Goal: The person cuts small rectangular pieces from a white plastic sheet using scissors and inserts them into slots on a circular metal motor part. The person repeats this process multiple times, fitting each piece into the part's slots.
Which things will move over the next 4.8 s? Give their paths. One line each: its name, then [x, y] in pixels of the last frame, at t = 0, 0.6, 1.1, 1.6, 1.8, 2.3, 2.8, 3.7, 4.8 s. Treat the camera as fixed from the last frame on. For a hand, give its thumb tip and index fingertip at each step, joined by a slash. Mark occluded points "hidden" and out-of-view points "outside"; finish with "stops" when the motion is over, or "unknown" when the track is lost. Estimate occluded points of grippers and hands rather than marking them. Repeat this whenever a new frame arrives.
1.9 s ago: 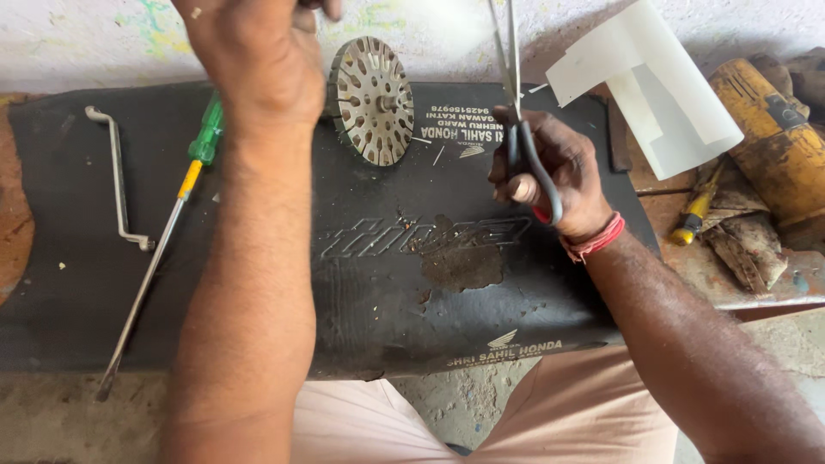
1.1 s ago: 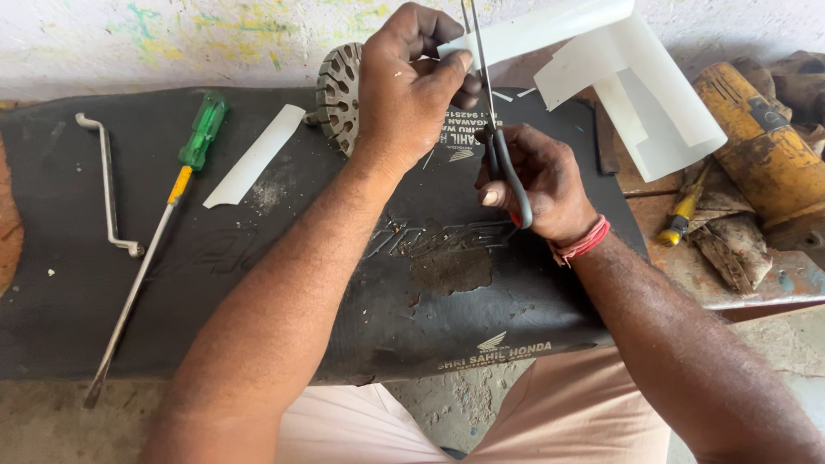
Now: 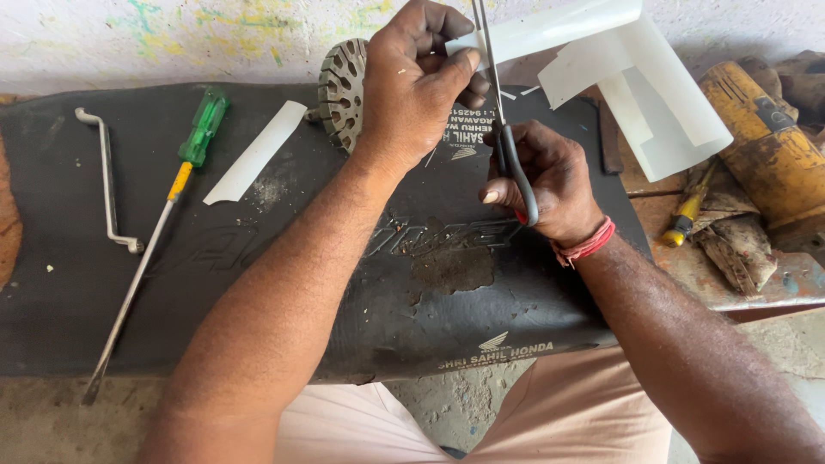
scissors with red and grey handles: [500, 121] [499, 129] [500, 119] [519, 112] [504, 146] [538, 151] [547, 150] stops
long white plastic strip: [554, 27] [572, 31] [513, 93] [535, 126] [531, 127] [541, 139] stops
small white plastic piece: hidden hidden [441, 25] [435, 25] [448, 41] [505, 145] [475, 163] [471, 200] [472, 202]
left hand: [472, 49]/[469, 36] [467, 54]/[461, 53] [454, 35]/[447, 38] [449, 25]/[442, 31] [458, 43]/[451, 53] [510, 151]/[492, 141] [468, 150]/[472, 145] [465, 197]/[476, 133] [461, 196]/[474, 167]
right hand: [481, 196]/[488, 147] [482, 205]/[485, 153] [499, 199]/[510, 134] [503, 171]/[531, 114] [520, 172]/[538, 134] [570, 152]/[563, 137] [518, 163]/[517, 149] [478, 203]/[480, 189] [481, 206]/[483, 196]

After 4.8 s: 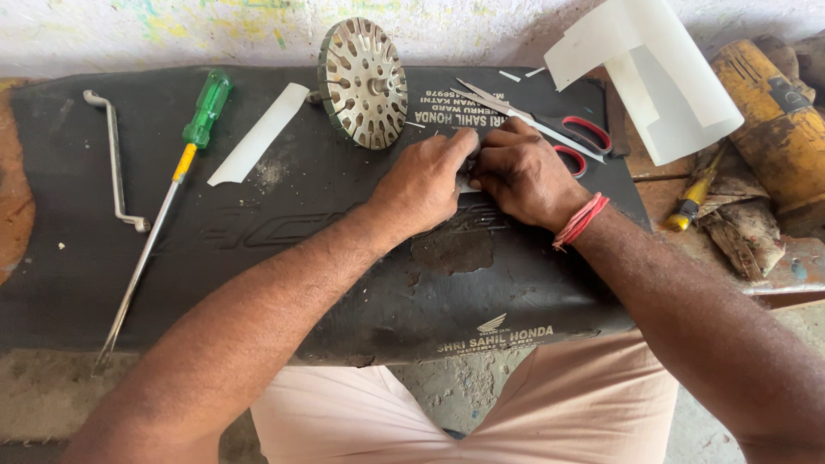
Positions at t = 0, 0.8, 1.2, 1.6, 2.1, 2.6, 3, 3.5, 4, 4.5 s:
scissors with red and grey handles: [538, 124] [538, 124] [503, 108] [525, 110] [577, 115] [594, 149] [591, 144] [577, 139] [593, 144] [583, 163]
small white plastic piece: [467, 183] [467, 178] [466, 180] [467, 178] [468, 177] [475, 173] [469, 174] [469, 173] [472, 174] [479, 170]
left hand: [457, 177]/[468, 147] [443, 182]/[453, 163] [454, 186]/[454, 163] [452, 187]/[454, 166] [469, 193]/[465, 148] [472, 194]/[480, 108] [470, 195]/[475, 112] stops
right hand: [476, 186]/[477, 176] [488, 188]/[482, 175] [501, 118]/[498, 96] [510, 118]/[511, 95] [562, 57]/[559, 40] [495, 159]/[506, 142] [494, 133]/[517, 125] [492, 141]/[503, 115] [499, 150]/[497, 130] [485, 165]/[494, 149]

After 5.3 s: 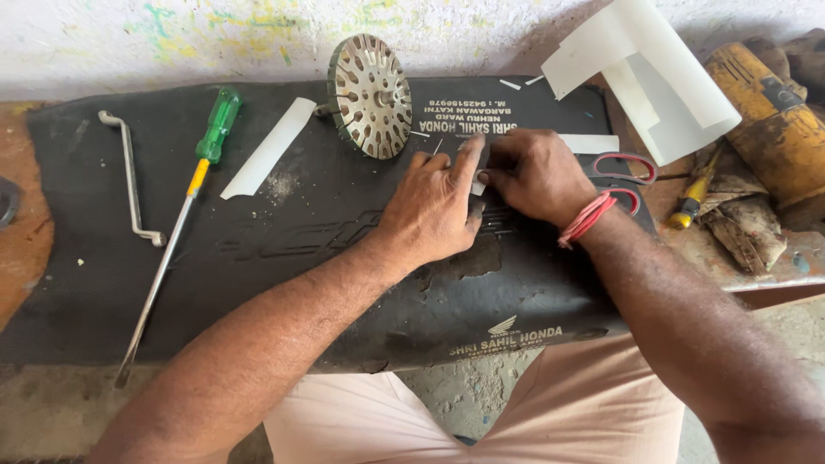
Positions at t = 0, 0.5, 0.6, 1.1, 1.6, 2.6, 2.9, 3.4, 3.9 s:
scissors with red and grey handles: [570, 180] [574, 181] [576, 181] [575, 174] [563, 185] [579, 198] [576, 199] stops
left hand: [477, 212]/[475, 130] [473, 212]/[472, 132] [473, 213]/[472, 131] [477, 213]/[440, 127] [471, 206]/[435, 124] [446, 193]/[469, 109] [445, 187]/[467, 112] [449, 185]/[461, 119] [459, 187]/[459, 131]
right hand: [486, 169]/[497, 162] [487, 168]/[501, 163] [488, 168]/[502, 164] [494, 160]/[496, 151] [492, 189]/[475, 173] [504, 207]/[490, 198] [503, 214]/[495, 204] [477, 177]/[481, 168] [477, 180]/[471, 168]

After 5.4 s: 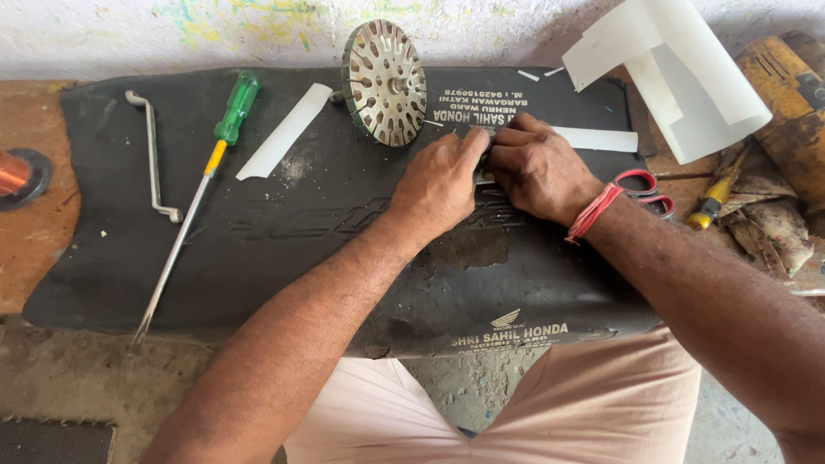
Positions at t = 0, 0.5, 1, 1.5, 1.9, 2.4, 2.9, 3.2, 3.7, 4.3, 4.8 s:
scissors with red and grey handles: [588, 192] [588, 192] [568, 192] [614, 166] [584, 173] [584, 173] [586, 179] [581, 177] [586, 177] [600, 160] [581, 170]
small white plastic piece: [485, 178] [485, 175] [484, 170] [483, 165] [485, 165] [486, 162] [486, 163] [482, 164] stops
left hand: [465, 173]/[478, 140] [459, 185]/[474, 153] [481, 183]/[473, 145] [484, 186]/[479, 119] [483, 184]/[483, 120] [484, 184]/[480, 119] [481, 184]/[482, 119] [481, 185]/[479, 120] [476, 187]/[479, 120] [456, 166]/[459, 118] [451, 178]/[476, 123]
right hand: [496, 175]/[492, 165] [524, 181]/[498, 172] [524, 196]/[516, 175] [528, 144]/[536, 139] [496, 163]/[509, 153] [494, 162]/[505, 153] [496, 152]/[511, 146] [494, 162]/[506, 154] [497, 150]/[508, 144] [511, 161]/[514, 148] [514, 178]/[490, 163]

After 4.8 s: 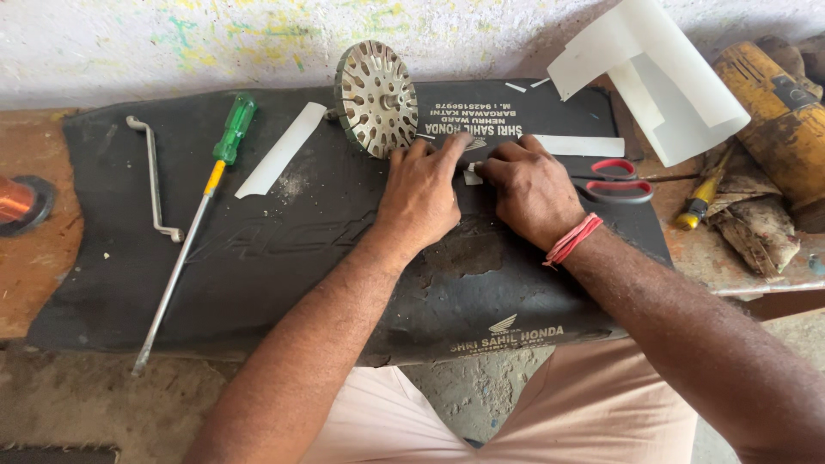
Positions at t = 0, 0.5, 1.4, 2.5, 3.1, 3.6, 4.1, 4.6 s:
scissors with red and grey handles: [570, 178] [575, 193] [569, 196] [569, 214] [559, 201] stops
small white plastic piece: [472, 175] [474, 179] [473, 181] [470, 182] [457, 155] [452, 141] [465, 156] [467, 173]
left hand: [446, 190]/[468, 136] [448, 191]/[468, 132] [447, 195]/[464, 127] [445, 194]/[463, 130] [445, 159]/[444, 125] [447, 152]/[435, 121] [456, 157]/[451, 148] [458, 174]/[449, 171]
right hand: [507, 188]/[483, 174] [510, 202]/[487, 182] [510, 205]/[487, 192] [512, 217]/[488, 201] [474, 163]/[477, 156] [469, 161]/[457, 150] [473, 161]/[477, 155] [476, 171]/[477, 169]

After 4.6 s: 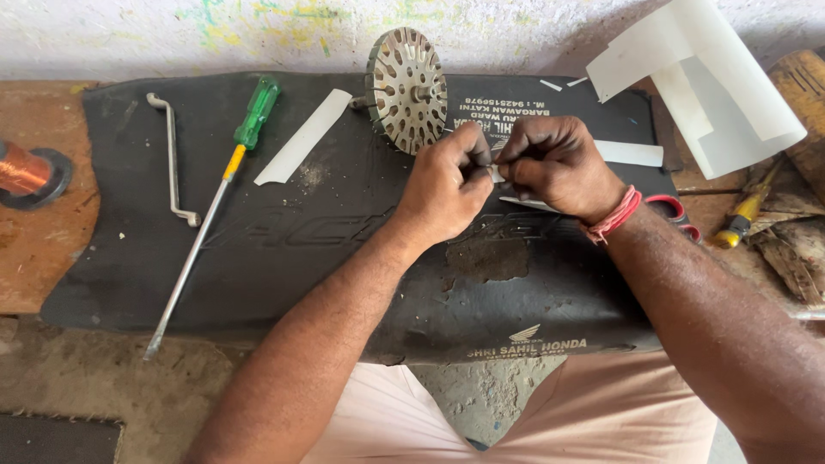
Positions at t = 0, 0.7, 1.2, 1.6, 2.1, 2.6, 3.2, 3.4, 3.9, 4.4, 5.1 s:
small white plastic piece: [496, 171] [491, 167] [484, 156] [480, 157] [493, 146] [493, 151] [445, 123] stops
round slotted metal motor part: [406, 90] [406, 90] [406, 90] [406, 90] [406, 90] [416, 98] [431, 116] stops
left hand: [486, 171]/[477, 167] [483, 163]/[474, 161] [472, 153]/[463, 151] [480, 154]/[468, 152] [387, 68]/[378, 55] [386, 45]/[419, 26] [433, 60]/[446, 71] [444, 71]/[453, 79] [450, 76]/[459, 84] [449, 71]/[460, 81] [438, 64]/[451, 72]
right hand: [506, 169]/[508, 168] [498, 171]/[500, 159] [484, 174]/[482, 142] [488, 169]/[489, 155] [499, 160]/[502, 146] [500, 161]/[504, 150] [446, 140]/[457, 130] [446, 136]/[459, 132] [452, 126]/[461, 129] [445, 149]/[461, 126] [455, 141]/[470, 123]

